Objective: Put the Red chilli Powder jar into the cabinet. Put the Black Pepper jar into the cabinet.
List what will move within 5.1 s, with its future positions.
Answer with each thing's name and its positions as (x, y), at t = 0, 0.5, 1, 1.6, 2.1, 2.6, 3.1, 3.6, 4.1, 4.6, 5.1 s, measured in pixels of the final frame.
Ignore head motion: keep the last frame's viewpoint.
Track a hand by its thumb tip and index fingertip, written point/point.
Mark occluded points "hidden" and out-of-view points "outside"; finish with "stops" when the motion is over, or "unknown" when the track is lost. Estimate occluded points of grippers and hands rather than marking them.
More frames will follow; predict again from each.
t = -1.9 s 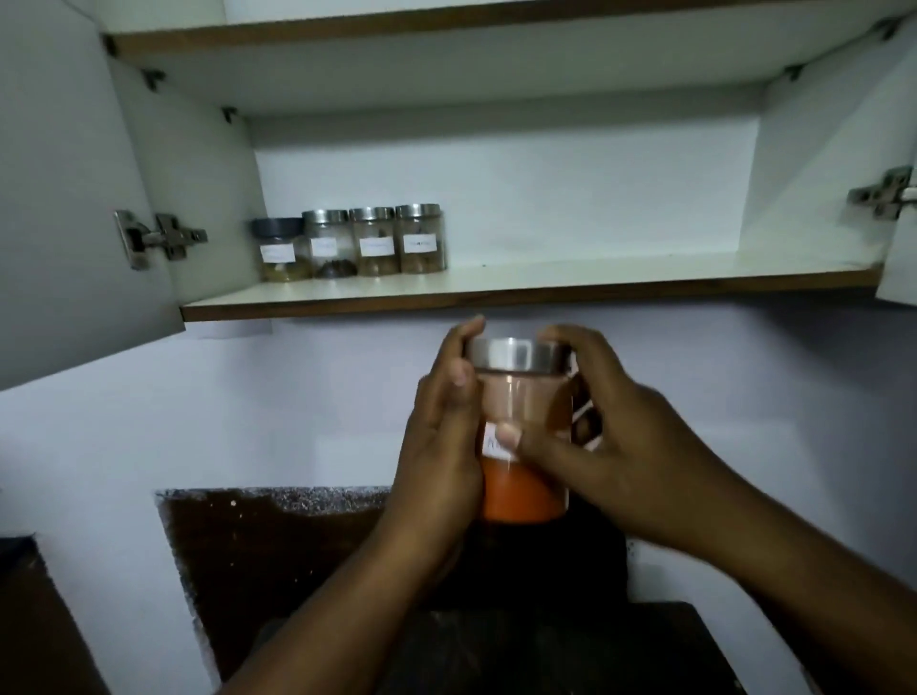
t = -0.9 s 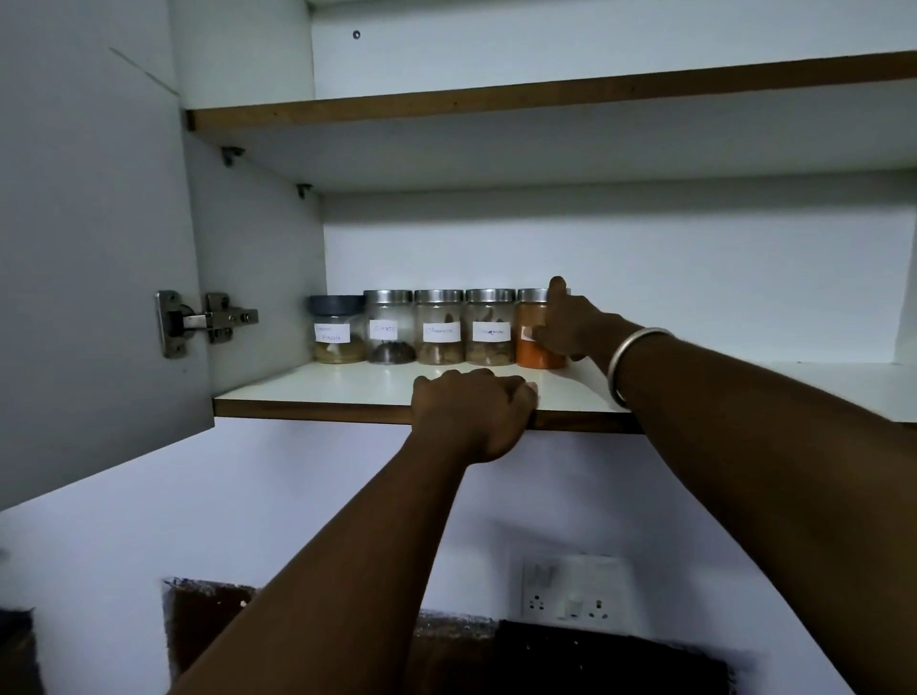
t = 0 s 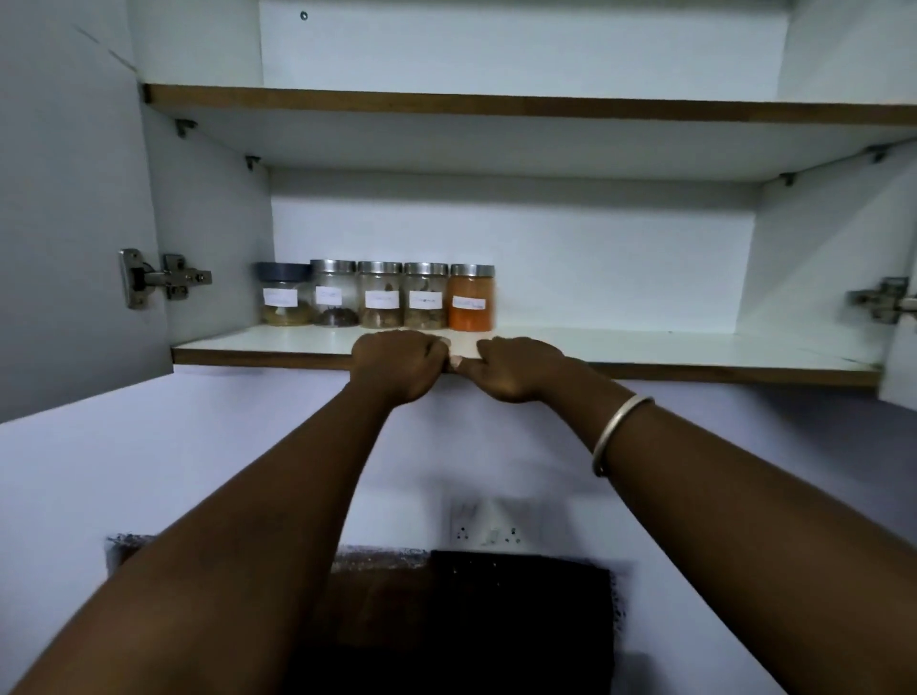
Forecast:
black pepper jar with steel lid: hidden outside outside outside outside outside outside outside outside (554, 293) (508, 300)
left hand: (442, 336)/(434, 357) outside outside outside outside outside outside outside (488, 532)/(521, 495) (474, 320)/(455, 337) (473, 337)/(463, 341)
right hand: (450, 353)/(480, 355) outside/(461, 672) outside outside outside outside outside outside outside/(573, 498) (533, 309)/(571, 242) (503, 310)/(526, 252)

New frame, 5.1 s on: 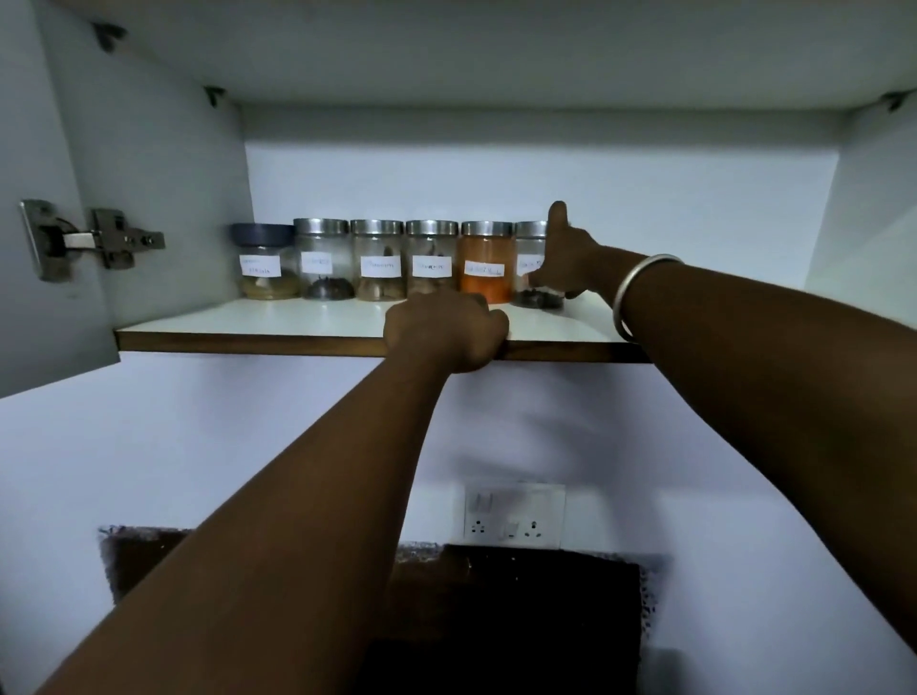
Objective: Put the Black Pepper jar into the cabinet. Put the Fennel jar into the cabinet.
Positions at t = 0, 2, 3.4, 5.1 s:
left hand: (492, 313)/(479, 317) outside outside unknown
right hand: (527, 279)/(554, 207) outside outside unknown

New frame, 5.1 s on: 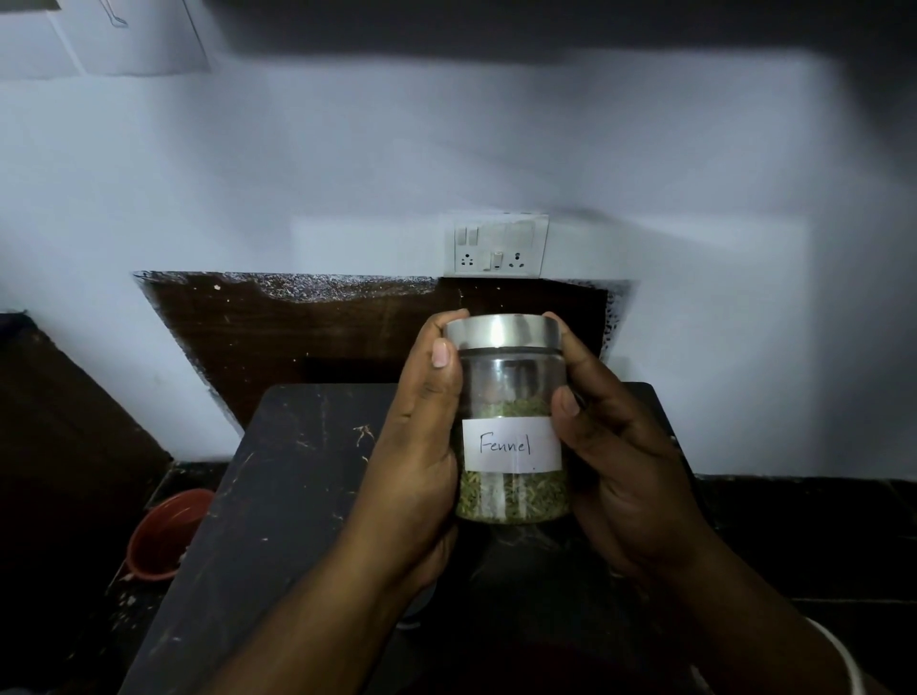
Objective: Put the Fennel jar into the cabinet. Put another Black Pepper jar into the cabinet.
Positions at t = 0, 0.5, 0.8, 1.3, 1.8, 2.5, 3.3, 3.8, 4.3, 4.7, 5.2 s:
fennel jar with steel lid: hidden hidden (575, 123) outside outside stops
black pepper jar with grey lid: (415, 608) (415, 608) hidden hidden hidden hidden (390, 582) (411, 522) (450, 432) (495, 423) (520, 427)

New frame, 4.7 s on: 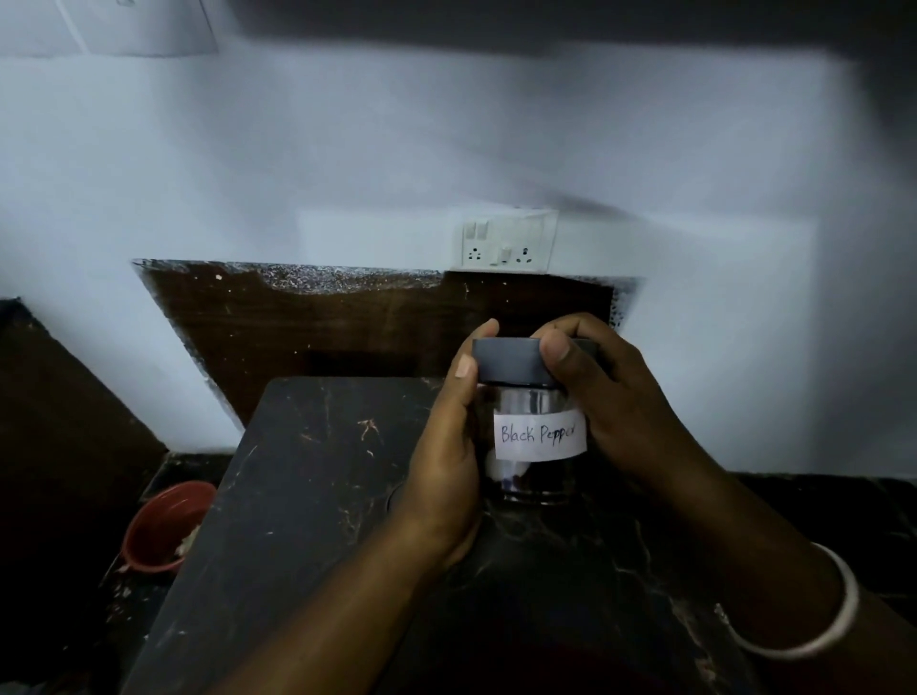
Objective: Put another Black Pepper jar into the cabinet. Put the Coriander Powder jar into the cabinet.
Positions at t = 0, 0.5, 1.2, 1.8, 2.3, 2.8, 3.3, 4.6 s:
black pepper jar with grey lid: (532, 421) (556, 425) (574, 425) outside outside outside stops
left hand: (476, 363)/(503, 330) (506, 356)/(525, 325) (532, 350)/(549, 314) outside outside outside outside (402, 525)/(402, 481)
right hand: (548, 337)/(532, 356) (570, 336)/(553, 357) (592, 329)/(577, 354) outside outside outside outside (453, 562)/(420, 503)

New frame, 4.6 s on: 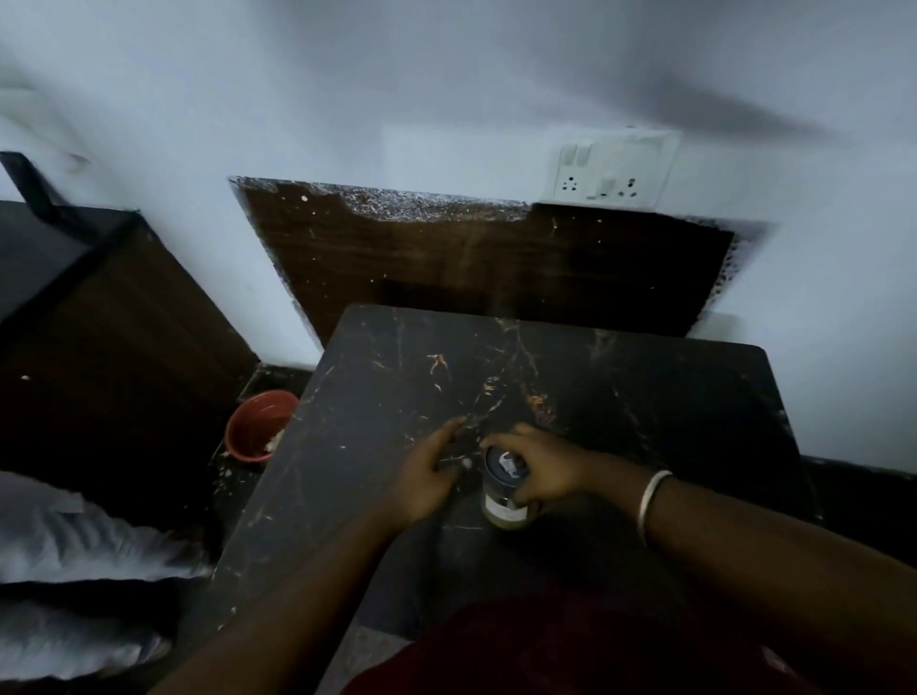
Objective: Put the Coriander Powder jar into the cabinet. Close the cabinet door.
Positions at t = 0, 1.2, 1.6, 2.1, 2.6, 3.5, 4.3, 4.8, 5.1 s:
coriander powder jar with grey lid: (509, 486) (683, 348) (684, 344) (772, 241) outside outside stops
left hand: (466, 461)/(469, 419) (637, 274)/(665, 234) (641, 261)/(673, 223) (753, 125)/(780, 81) outside outside outside unknown
right hand: (513, 505)/(484, 442) (766, 263)/(731, 244) (791, 267)/(738, 234) (861, 189)/(883, 64) unknown

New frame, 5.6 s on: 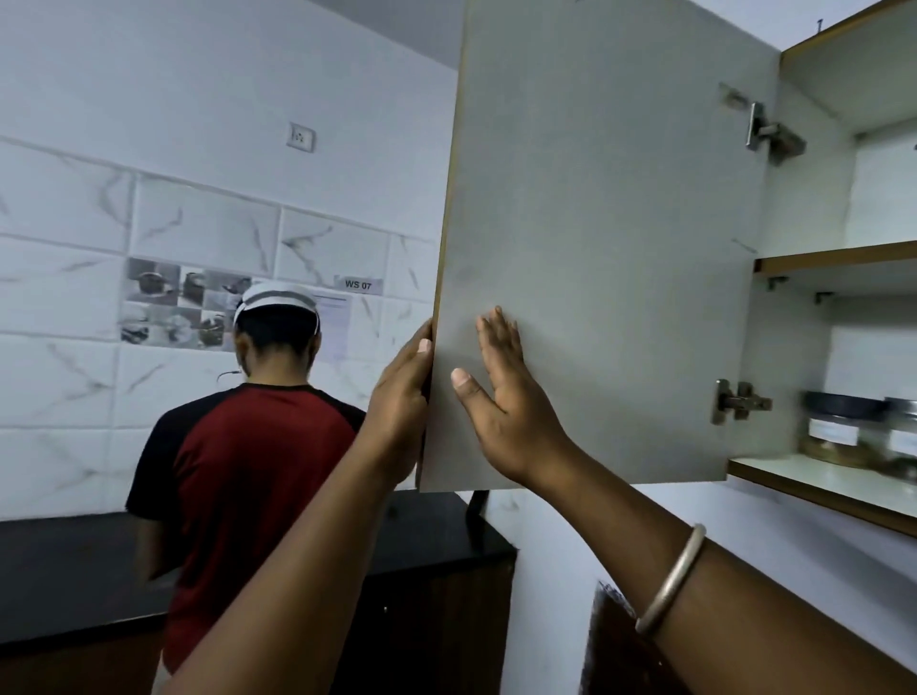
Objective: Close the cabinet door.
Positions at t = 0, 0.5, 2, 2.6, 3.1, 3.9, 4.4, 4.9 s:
left-hinged wooden cabinet door: (602, 258) (681, 280) outside hidden hidden outside stops
left hand: (427, 345)/(448, 320) (652, 416)/(653, 326) outside unknown
right hand: (456, 372)/(483, 314) (664, 422)/(698, 335) outside unknown

